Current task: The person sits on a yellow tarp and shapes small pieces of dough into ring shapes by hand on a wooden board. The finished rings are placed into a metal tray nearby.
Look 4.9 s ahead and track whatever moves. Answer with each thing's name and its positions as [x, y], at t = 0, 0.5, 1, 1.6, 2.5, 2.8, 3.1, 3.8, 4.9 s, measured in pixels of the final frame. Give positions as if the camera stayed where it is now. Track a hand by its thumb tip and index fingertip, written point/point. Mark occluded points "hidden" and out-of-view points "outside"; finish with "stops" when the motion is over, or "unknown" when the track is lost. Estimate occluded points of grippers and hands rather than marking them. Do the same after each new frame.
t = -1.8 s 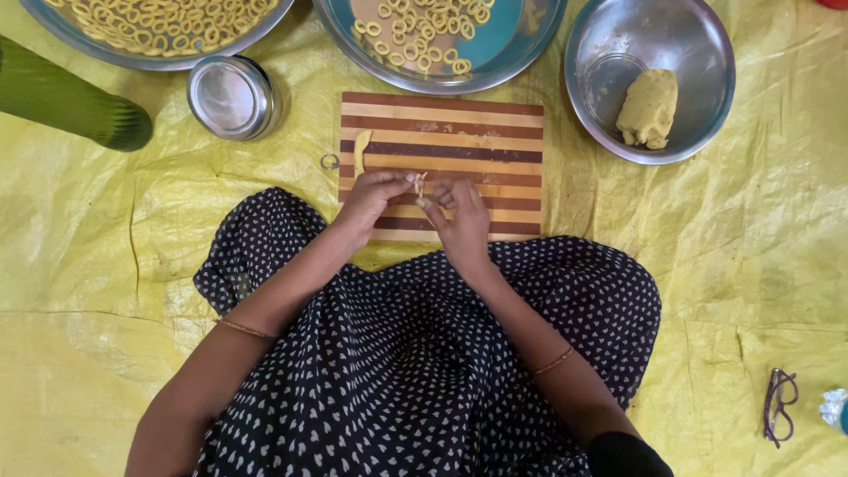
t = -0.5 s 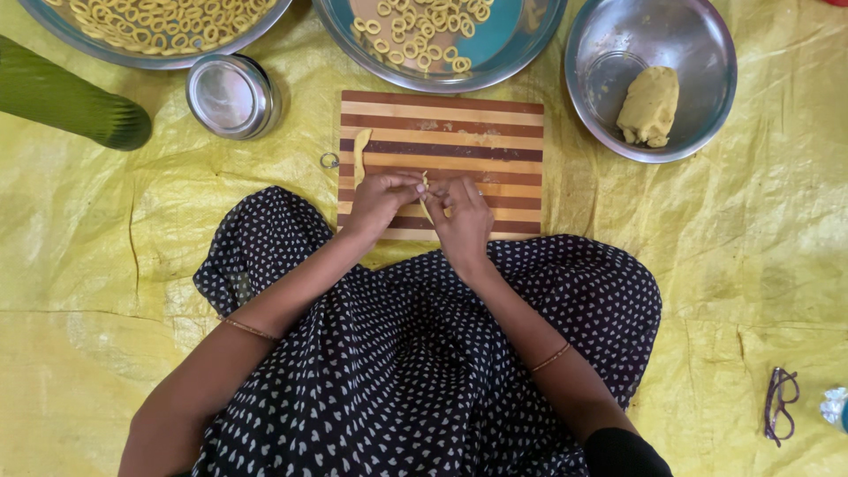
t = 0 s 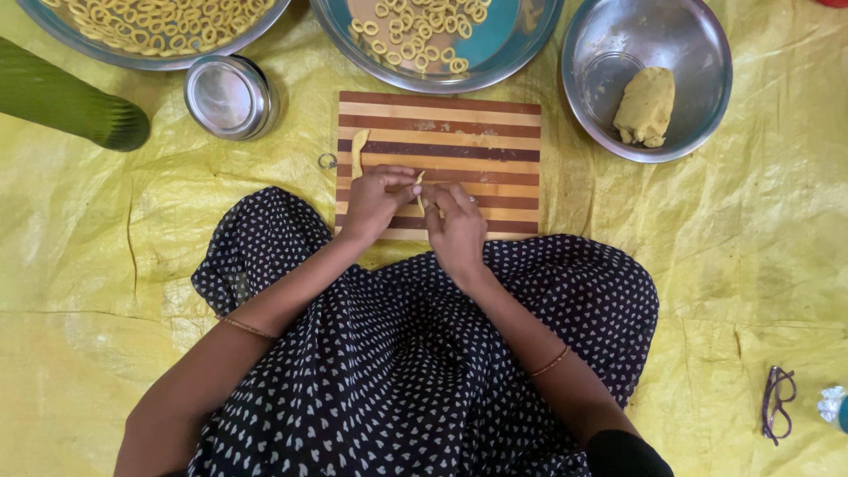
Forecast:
small yellow dough ring piece: hidden [455, 188] [455, 189] [456, 188] [456, 188] [454, 189] [454, 189] [454, 189] [427, 196]
left hand: [418, 190]/[417, 182] [415, 182]/[422, 183] [421, 187]/[427, 184] [417, 183]/[427, 184] [418, 186]/[424, 188] [416, 188]/[424, 185] [417, 188]/[424, 186] [420, 185]/[425, 191] [408, 204]/[422, 196]
right hand: [431, 202]/[425, 191] [449, 190]/[449, 175] [451, 192]/[448, 174] [449, 191]/[448, 175] [449, 191]/[448, 175] [449, 192]/[447, 176] [448, 193]/[446, 176] [447, 193]/[447, 177] [425, 217]/[419, 195]

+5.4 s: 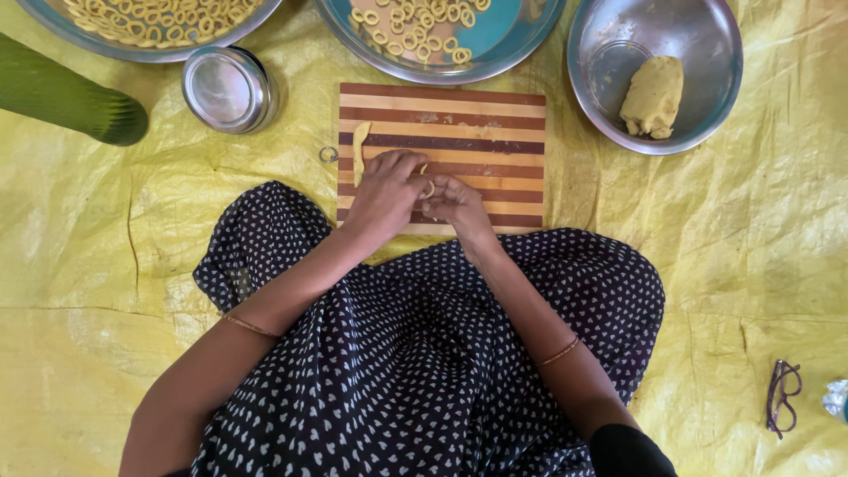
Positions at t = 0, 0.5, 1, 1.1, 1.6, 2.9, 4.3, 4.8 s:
thin yellow dough strand: [424, 170] [424, 170] [424, 170] [423, 190] [418, 192] [424, 180] [426, 189] [415, 180]
small yellow dough ring piece: [428, 189] [426, 124] hidden hidden hidden hidden hidden hidden
left hand: [405, 195]/[417, 193] [377, 150]/[366, 107] [384, 157]/[361, 111] [384, 156]/[366, 112] [412, 181]/[417, 161] [410, 185]/[414, 183] [417, 195]/[424, 188] [410, 179]/[415, 179]
right hand: [427, 206]/[422, 184] [469, 160]/[444, 143] [432, 213]/[439, 206] [426, 211]/[438, 205] [426, 197]/[428, 190] [438, 192]/[435, 178] [434, 196]/[438, 172] [445, 192]/[442, 170]

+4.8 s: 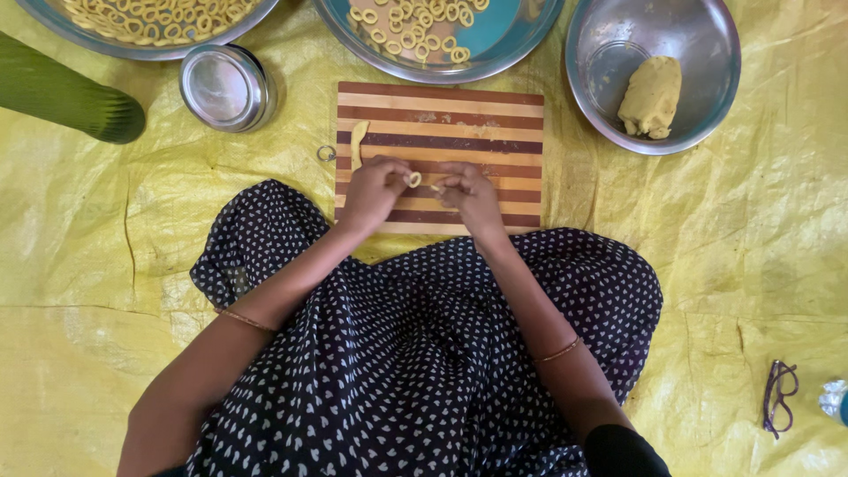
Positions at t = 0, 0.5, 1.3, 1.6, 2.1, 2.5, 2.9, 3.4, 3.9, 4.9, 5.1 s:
thick yellow dough strip: [356, 143] [356, 143] [356, 143] [356, 143] [356, 143] [356, 143] [356, 143] [356, 143] [356, 143] [406, 181] [413, 186]
thin yellow dough strand: [415, 179] [418, 216] [420, 195] [417, 193] [420, 192] [420, 192] [419, 194] [427, 165] hidden hidden hidden
left hand: [410, 178]/[414, 178] [407, 174]/[411, 171] [405, 194]/[414, 190] [413, 200]/[412, 194] [409, 195]/[413, 191] [409, 195]/[414, 193] [408, 194]/[412, 193] [390, 174]/[395, 167] [383, 174]/[391, 166] [408, 187]/[404, 173] [415, 188]/[411, 170]
right hand: [445, 191]/[441, 169] [446, 198]/[439, 191] [425, 198]/[427, 185] [423, 197]/[422, 186] [426, 194]/[424, 185] [427, 195]/[424, 185] [427, 196]/[423, 187] [443, 174]/[436, 167] [440, 201]/[442, 194] [421, 197]/[421, 160] [421, 193]/[416, 171]

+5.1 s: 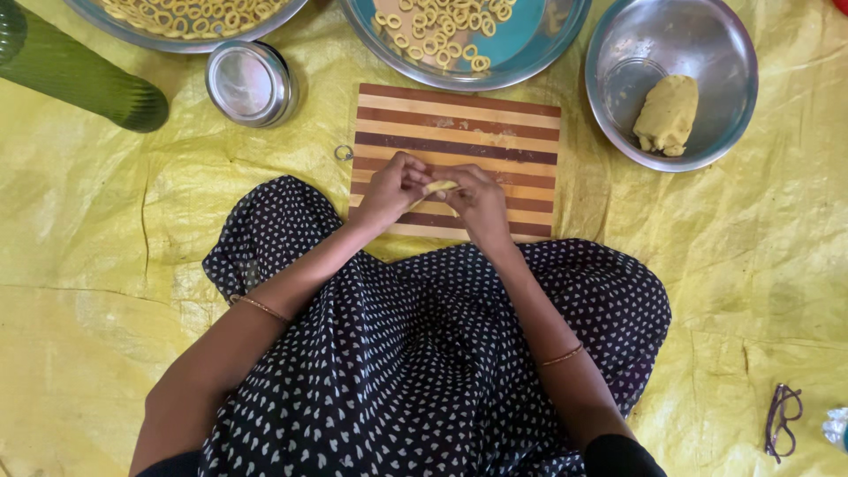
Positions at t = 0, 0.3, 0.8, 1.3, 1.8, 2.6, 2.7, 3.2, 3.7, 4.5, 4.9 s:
thick yellow dough strip: [433, 187] [432, 188] [393, 165] [383, 147] [373, 145] [371, 144] [371, 144] [370, 143] [369, 156] stops
yellow dough piece: hidden hidden [454, 195] [453, 199] [471, 203] stops
left hand: [429, 190]/[426, 172] [432, 193]/[426, 171] [385, 169]/[392, 158] [372, 183]/[383, 156] [370, 181]/[378, 162] [365, 176]/[374, 154] [359, 171]/[364, 153] [359, 169]/[366, 154] [357, 175]/[367, 155] [372, 178]/[362, 147] [359, 170]/[356, 156]
right hand: [436, 195]/[433, 173] [450, 189]/[447, 177] [456, 202]/[456, 192] [455, 208]/[460, 194] [484, 203]/[478, 196] [488, 194]/[477, 185] stops

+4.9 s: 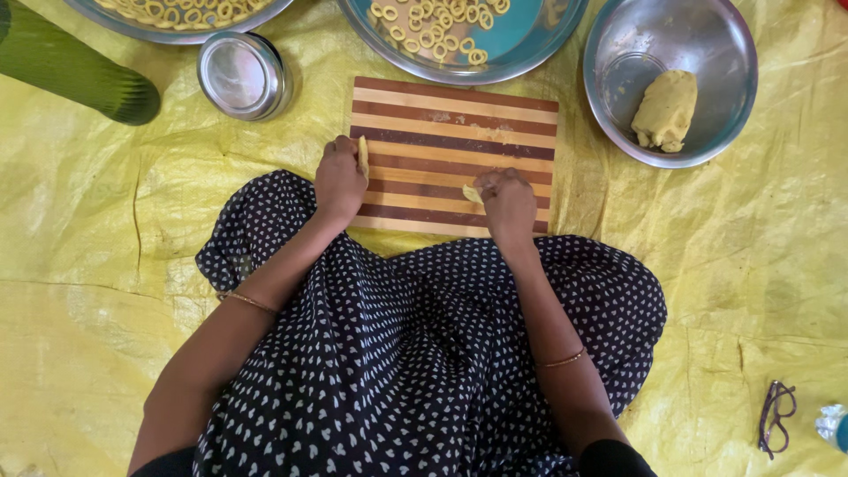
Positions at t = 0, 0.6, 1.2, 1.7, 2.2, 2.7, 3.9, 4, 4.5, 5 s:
yellow dough piece: [472, 193] [472, 193] [472, 194] [472, 192] [468, 189] hidden hidden [469, 140] [466, 144] [455, 203]
left hand: [356, 165]/[353, 150] [354, 169]/[356, 153] [359, 176]/[356, 145] [350, 167]/[357, 149] [353, 169]/[371, 143] [384, 192]/[390, 162] [382, 195]/[392, 159] [382, 193]/[393, 157] [384, 193]/[393, 160] [376, 195]/[397, 162]
right hand: [486, 189]/[478, 183] [488, 189]/[479, 183] [488, 189]/[479, 183] [488, 188]/[478, 183] [471, 173]/[487, 163] [478, 113]/[521, 88] [453, 132]/[495, 106] [483, 97]/[527, 80] [481, 108]/[525, 91] [412, 202]/[453, 173]

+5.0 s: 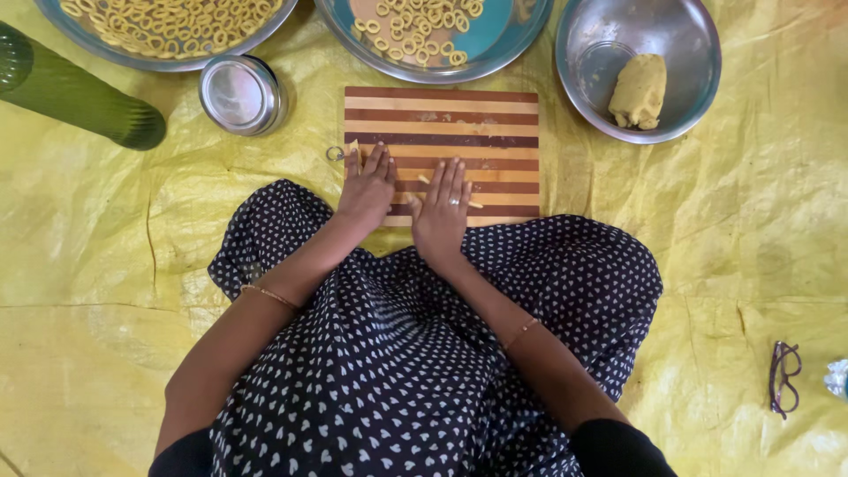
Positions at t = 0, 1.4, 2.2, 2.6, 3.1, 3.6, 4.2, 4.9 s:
yellow dough piece: [449, 192] [455, 156] [446, 187] [463, 139] [453, 186] [473, 168] [456, 179] [466, 156]
left hand: [374, 192]/[391, 159] [381, 189]/[391, 158] [390, 200]/[394, 154] [389, 203]/[391, 153] [388, 204]/[390, 151] [385, 202]/[388, 150] [379, 197]/[389, 148] [386, 201]/[387, 148]
right hand: [408, 194]/[445, 164] [447, 134]/[480, 105] [406, 173]/[435, 140] [463, 94]/[498, 67] [407, 193]/[422, 150] [407, 179]/[426, 136] [394, 202]/[409, 157] [460, 106]/[488, 74]

